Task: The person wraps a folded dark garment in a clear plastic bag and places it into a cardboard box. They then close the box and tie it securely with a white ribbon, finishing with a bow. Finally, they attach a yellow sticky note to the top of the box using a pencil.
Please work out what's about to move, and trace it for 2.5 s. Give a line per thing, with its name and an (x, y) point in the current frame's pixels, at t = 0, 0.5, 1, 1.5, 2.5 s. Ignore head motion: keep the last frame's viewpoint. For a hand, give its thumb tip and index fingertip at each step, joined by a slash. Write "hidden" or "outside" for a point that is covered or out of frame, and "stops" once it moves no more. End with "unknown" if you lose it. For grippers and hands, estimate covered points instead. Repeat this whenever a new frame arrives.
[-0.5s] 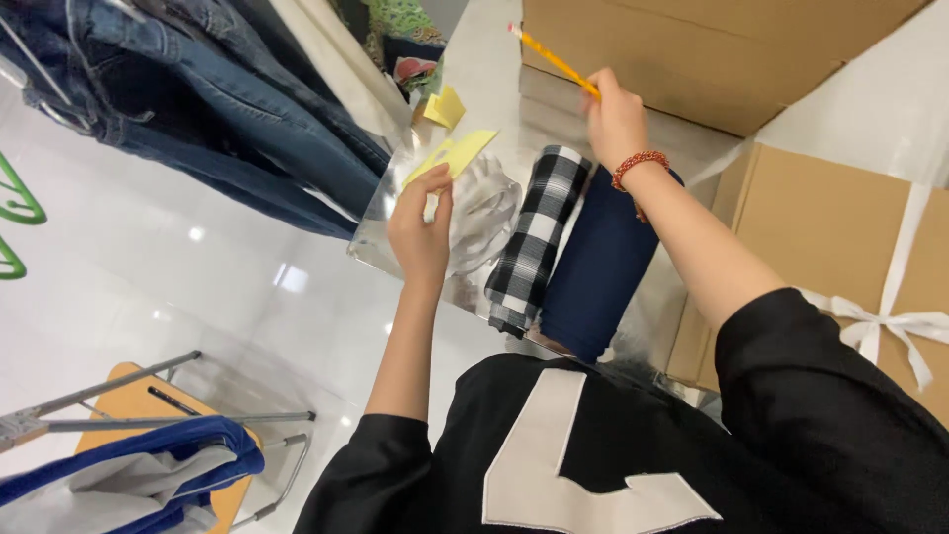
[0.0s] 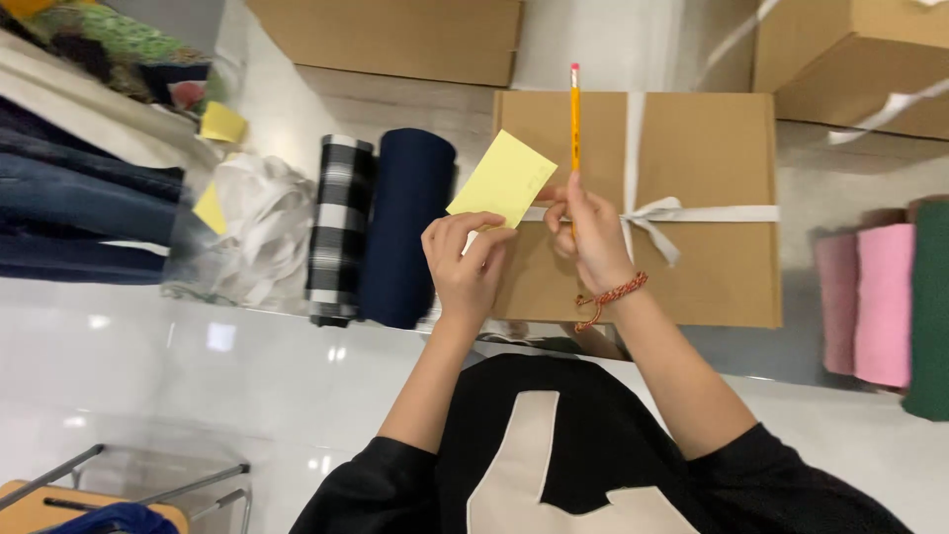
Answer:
yellow pencil: (575, 141) (668, 232) (722, 178) (800, 44) (721, 89)
yellow sticky note: (503, 181) (687, 292) (738, 234) (702, 156) (699, 157)
left hand: (504, 228)/(512, 235) (680, 279)/(700, 263) (726, 214)/(724, 209) (686, 134)/(691, 128) (660, 146)/(633, 91)
right hand: (566, 175)/(542, 206) (694, 260)/(695, 270) (757, 209)/(755, 204) (740, 76)/(712, 83) (672, 95)/(676, 116)

